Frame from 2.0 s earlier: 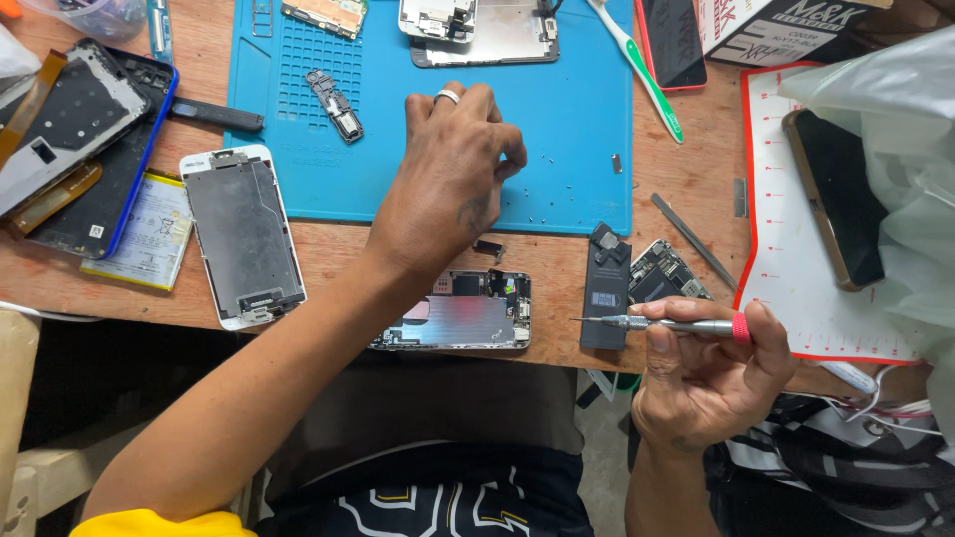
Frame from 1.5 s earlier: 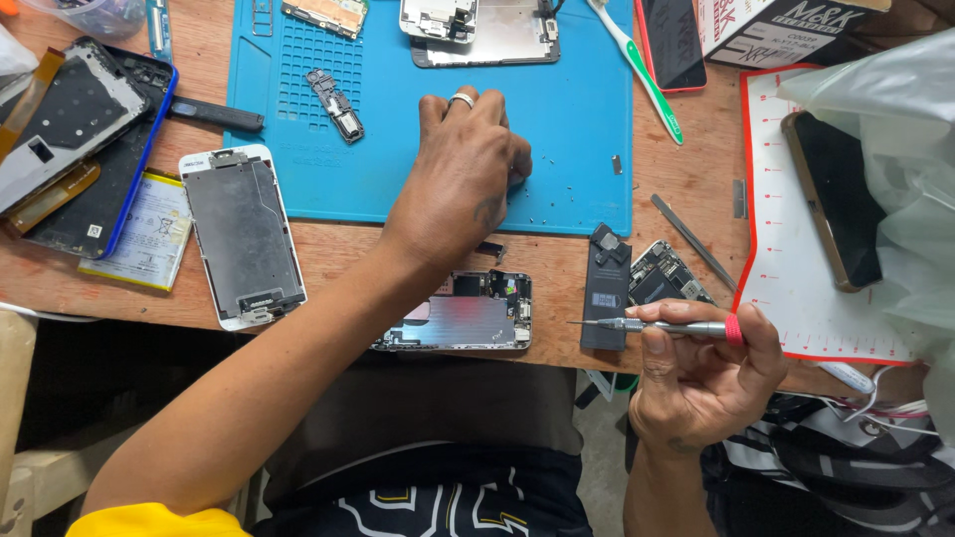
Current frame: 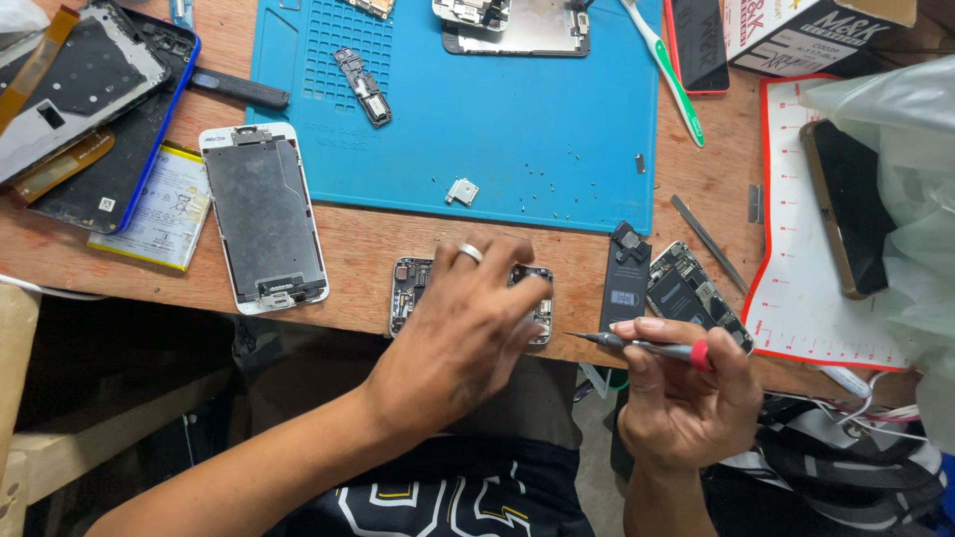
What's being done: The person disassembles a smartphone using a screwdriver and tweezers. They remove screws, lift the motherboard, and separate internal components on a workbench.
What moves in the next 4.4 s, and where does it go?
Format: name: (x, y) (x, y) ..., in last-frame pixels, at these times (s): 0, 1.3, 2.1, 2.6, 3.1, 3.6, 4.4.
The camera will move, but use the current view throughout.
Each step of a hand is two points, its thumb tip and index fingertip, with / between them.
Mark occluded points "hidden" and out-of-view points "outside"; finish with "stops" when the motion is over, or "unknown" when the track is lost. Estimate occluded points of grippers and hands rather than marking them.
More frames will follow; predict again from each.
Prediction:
silver precision screwdriver with red cap: (651, 346) (602, 347) (594, 355) (590, 347) (631, 343) (687, 349) (640, 357)
left hand: (531, 330)/(533, 300) (511, 348)/(515, 314) (510, 346)/(516, 312) (512, 346)/(514, 315) (530, 354)/(531, 324) (538, 279)/(535, 276) (533, 281)/(519, 256)
right hand: (638, 349)/(726, 325) (593, 347)/(619, 326) (568, 358)/(611, 340) (561, 385)/(624, 340) (625, 350)/(696, 317) (689, 352)/(776, 338) (625, 358)/(642, 319)

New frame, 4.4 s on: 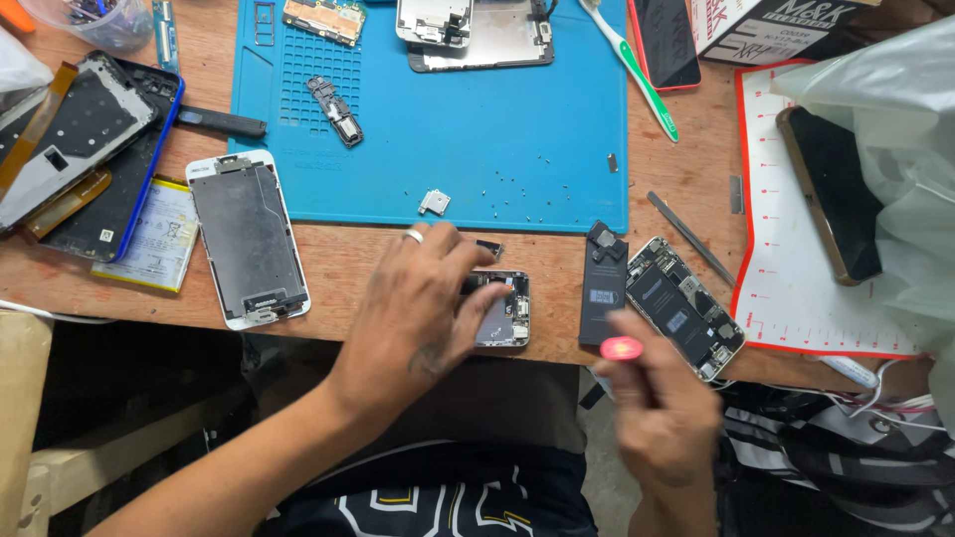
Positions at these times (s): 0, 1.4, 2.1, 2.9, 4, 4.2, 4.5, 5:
silver precision screwdriver with red cap: (621, 355) (551, 385) (550, 387) (548, 390) (549, 392) stops
left hand: (500, 286)/(486, 262) (506, 299)/(505, 269) (498, 297)/(498, 268) (500, 290)/(495, 261) (503, 316)/(507, 285) stops
right hand: (606, 357)/(621, 317) (523, 362)/(529, 339) (523, 361)/(527, 339) (524, 366)/(524, 342) (529, 366)/(524, 343) stops

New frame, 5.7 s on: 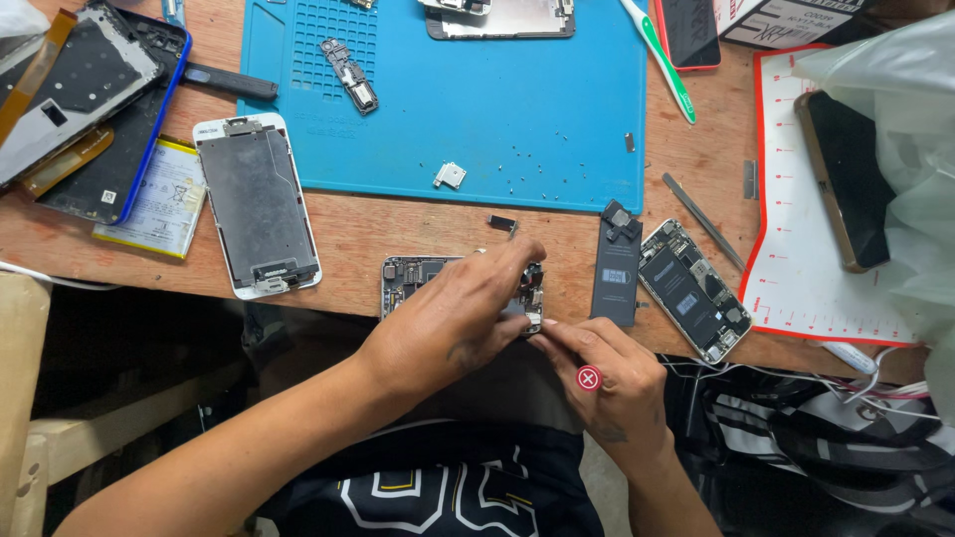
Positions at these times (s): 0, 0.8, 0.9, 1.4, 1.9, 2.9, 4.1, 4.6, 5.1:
silver precision screwdriver with red cap: (573, 364) (693, 409) (686, 402) (625, 350) (618, 340) (600, 361) (607, 369) stops
left hand: (521, 329)/(529, 244) (519, 345)/(526, 243) (520, 341)/(530, 243) (511, 344)/(524, 245) (510, 340)/(524, 243) (521, 337)/(529, 241) (522, 291)/(527, 273) (517, 290)/(523, 279) (519, 283)/(517, 273)
right hand: (538, 342)/(549, 319) (740, 414)/(642, 357) (690, 394)/(638, 360) (573, 336)/(577, 327) (571, 331)/(564, 318) (564, 358)/(561, 337) (574, 364)/(572, 345) stops

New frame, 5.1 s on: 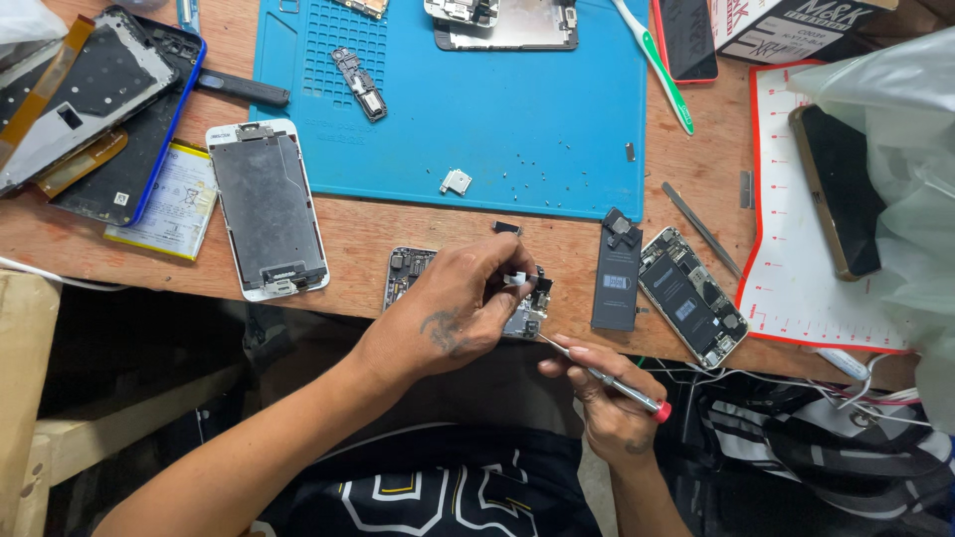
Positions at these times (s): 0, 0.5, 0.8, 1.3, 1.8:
black charging port flex cable: (531, 289) (524, 296) (507, 297) (430, 81) (442, 91)
left hand: (521, 289)/(520, 279) (510, 298)/(534, 286) (477, 305)/(514, 286) (416, 69)/(410, 64) (425, 46)/outside
right hand: (574, 372)/(573, 352) (591, 377)/(592, 355) (588, 374)/(588, 352) (573, 358)/(569, 337) (563, 369)/(558, 348)

